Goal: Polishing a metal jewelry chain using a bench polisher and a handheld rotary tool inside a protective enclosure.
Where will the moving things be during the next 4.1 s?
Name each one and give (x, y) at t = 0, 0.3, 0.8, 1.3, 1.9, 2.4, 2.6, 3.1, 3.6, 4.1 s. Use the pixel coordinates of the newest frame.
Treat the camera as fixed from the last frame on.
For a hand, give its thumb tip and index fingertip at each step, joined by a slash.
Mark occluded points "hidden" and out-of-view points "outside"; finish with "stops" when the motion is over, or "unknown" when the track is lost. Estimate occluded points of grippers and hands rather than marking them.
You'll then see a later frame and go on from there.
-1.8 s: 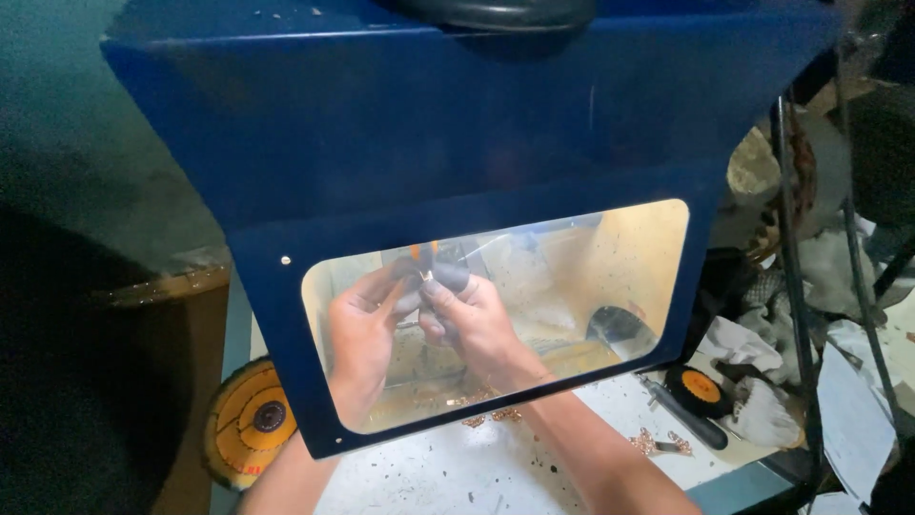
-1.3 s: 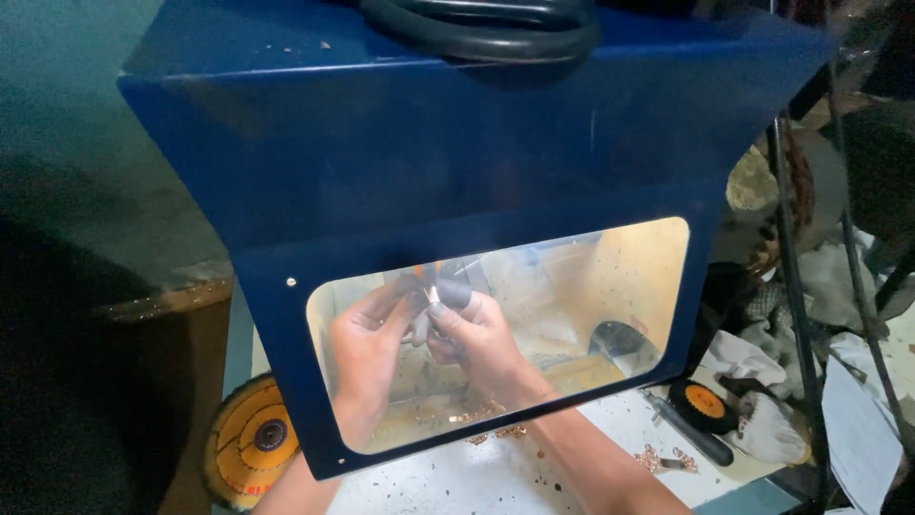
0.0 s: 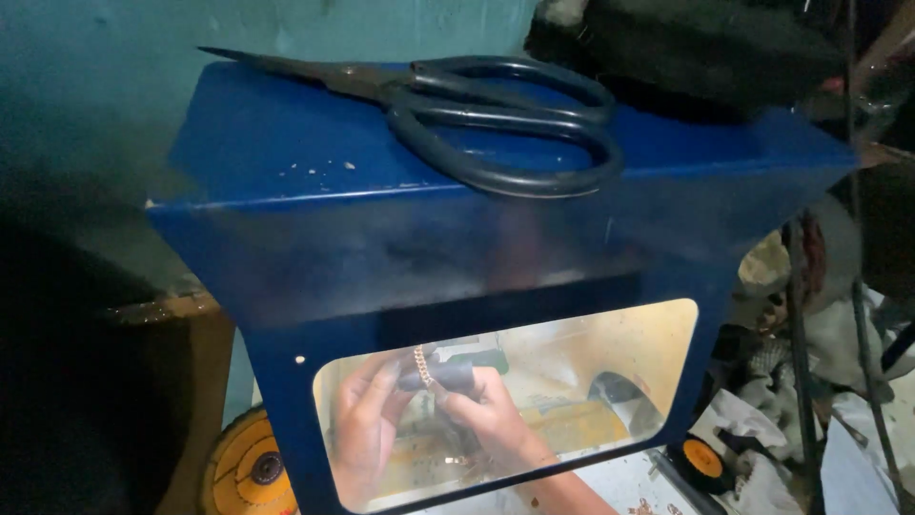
rose-gold chain bracelet with plate: (423, 368) (429, 367) (441, 356) (441, 349) stops
left hand: (396, 359)/(421, 345) (402, 362)/(420, 335) (415, 383)/(429, 344) (406, 379)/(424, 328) (400, 377)/(413, 325) (402, 373)/(412, 319) (405, 374)/(416, 321) (408, 383)/(425, 325) (399, 375)/(416, 320) (389, 369)/(407, 324)
right hand: (433, 386)/(408, 379) (439, 402)/(432, 410) (440, 370)/(416, 361) (437, 354)/(416, 353) (431, 359)/(411, 366) (430, 348)/(409, 343) (432, 346)/(411, 342) (440, 354)/(419, 346) (436, 357)/(412, 343) (430, 361)/(403, 352)

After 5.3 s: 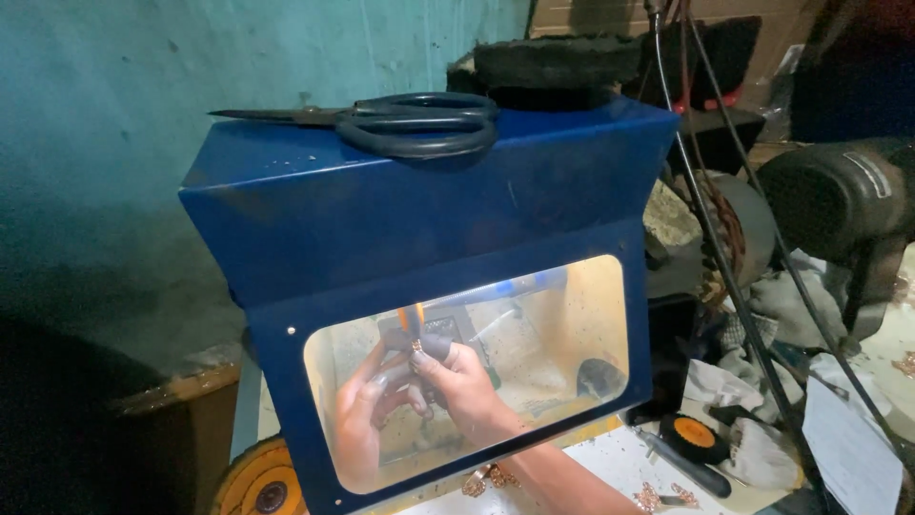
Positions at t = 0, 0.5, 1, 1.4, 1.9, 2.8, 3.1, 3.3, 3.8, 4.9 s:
rose-gold chain bracelet with plate: (417, 348) (418, 348) (416, 350) (417, 349) (416, 352) (414, 398) (449, 422) (460, 429) outside outside
left hand: (379, 367)/(389, 335) (380, 369)/(390, 332) (384, 370)/(396, 330) (384, 376)/(390, 330) (391, 375)/(392, 330) (385, 364)/(394, 341) (419, 382)/(400, 360) (429, 395)/(428, 376) (446, 500)/(438, 488) (430, 514)/(423, 497)
right hand: (411, 355)/(388, 356) (410, 361)/(389, 349) (411, 356)/(392, 347) (410, 346)/(402, 358) (408, 349)/(409, 365) (415, 420)/(402, 422) (472, 453)/(458, 458) (523, 466)/(545, 482) outside (554, 509)/(542, 441)

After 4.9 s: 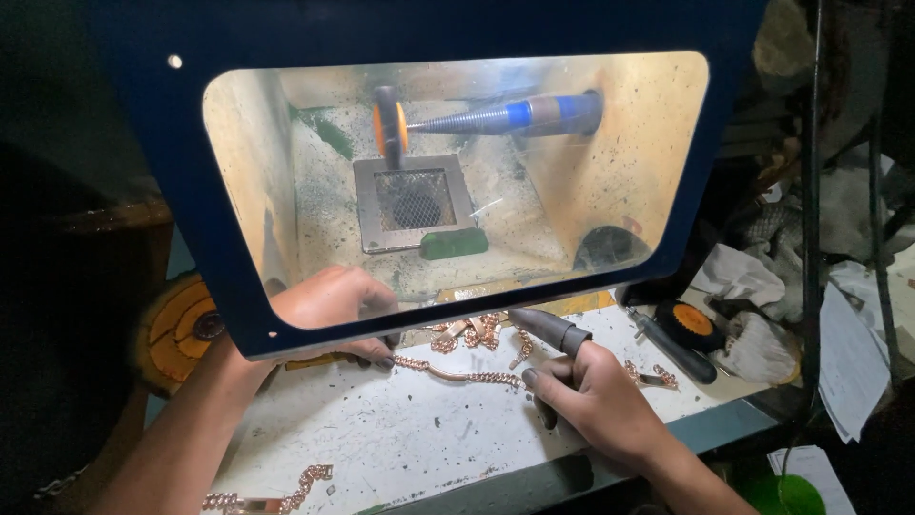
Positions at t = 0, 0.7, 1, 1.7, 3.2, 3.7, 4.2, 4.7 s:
rose-gold chain bracelet with plate: (450, 376) (433, 368) (440, 363) (433, 375) (295, 470) (317, 462) (309, 472) (311, 474)
rose-gold chain bracelet with plate: (265, 502) (265, 502) (265, 502) (265, 502) (265, 502) (265, 502) (265, 502) (285, 491)
left hand: (390, 364)/(385, 347) (388, 367)/(391, 353) (385, 370)/(384, 358) (362, 366)/(366, 360) (395, 256)/(409, 245) (409, 251)/(417, 246) (315, 445)/(341, 402) outside/(286, 441)
right hand: (527, 374)/(525, 307) (486, 404)/(463, 361) (507, 399)/(498, 358) (520, 397)/(520, 373) (359, 484)/(349, 403) (423, 457)/(429, 416) (412, 473)/(420, 436) (410, 483)/(420, 436)

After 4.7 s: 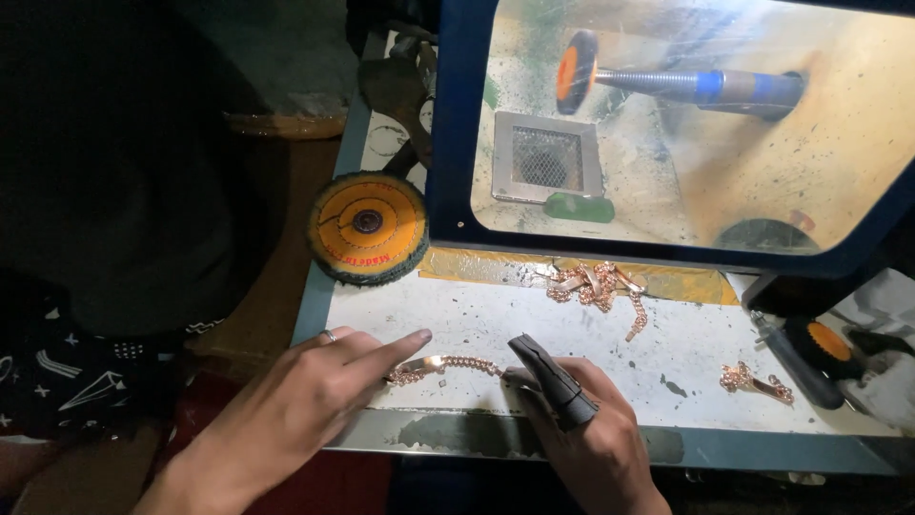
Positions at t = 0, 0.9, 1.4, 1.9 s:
rose-gold chain bracelet with plate: (436, 365) (446, 368) (491, 373) (482, 369)
left hand: (371, 386)/(425, 330) (421, 374)/(433, 337) (451, 404)/(471, 373) (469, 394)/(480, 379)
right hand: (519, 399)/(534, 364) (512, 398)/(537, 344) (502, 386)/(525, 317) (490, 389)/(519, 330)

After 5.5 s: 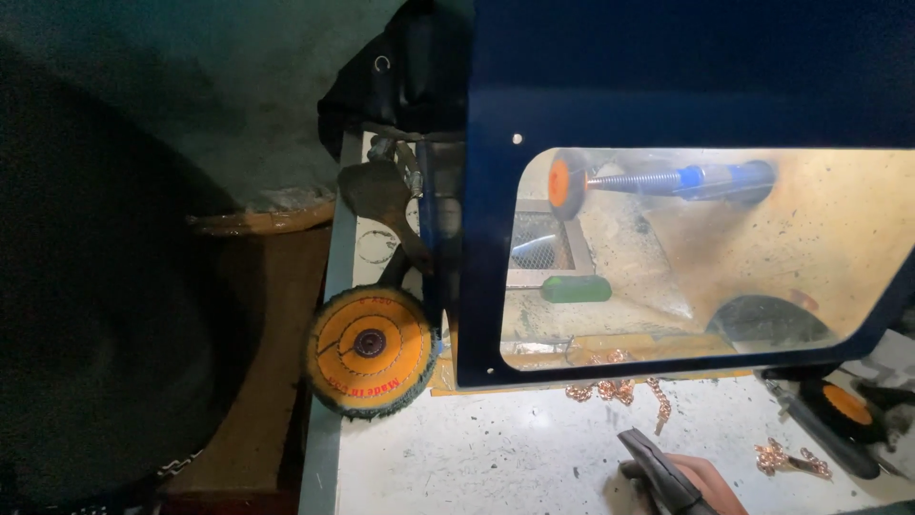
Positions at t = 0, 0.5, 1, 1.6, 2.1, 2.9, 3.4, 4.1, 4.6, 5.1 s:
rose-gold chain bracelet: hidden hidden hidden (635, 315) (527, 249) (520, 239) (538, 259) (553, 268) (558, 269) (567, 270)
green polishing compound bar: (576, 289) (576, 289) (576, 289) (576, 289) (551, 289) (565, 261) (561, 292) (586, 301) stops
right hand: (631, 490)/(622, 465) (620, 485)/(617, 453) (648, 400)/(688, 418) (635, 324)/(636, 283) (565, 298)/(572, 282) (560, 249)/(592, 190) (565, 285)/(581, 282) (562, 277)/(574, 289) (565, 274)/(572, 291) (576, 270)/(579, 282)

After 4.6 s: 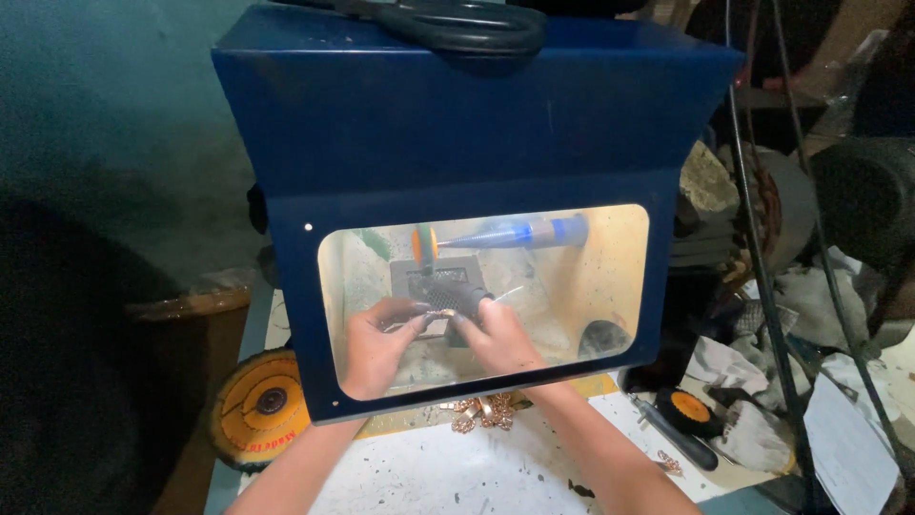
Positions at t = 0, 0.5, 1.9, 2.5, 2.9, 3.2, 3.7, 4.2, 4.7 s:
right hand: (445, 316)/(456, 331) (441, 311)/(449, 321) (456, 313)/(438, 306) (455, 307)/(441, 283) (420, 322)/(419, 309) (437, 319)/(438, 329) (451, 308)/(460, 328) (442, 320)/(451, 334) (433, 313)/(443, 297)

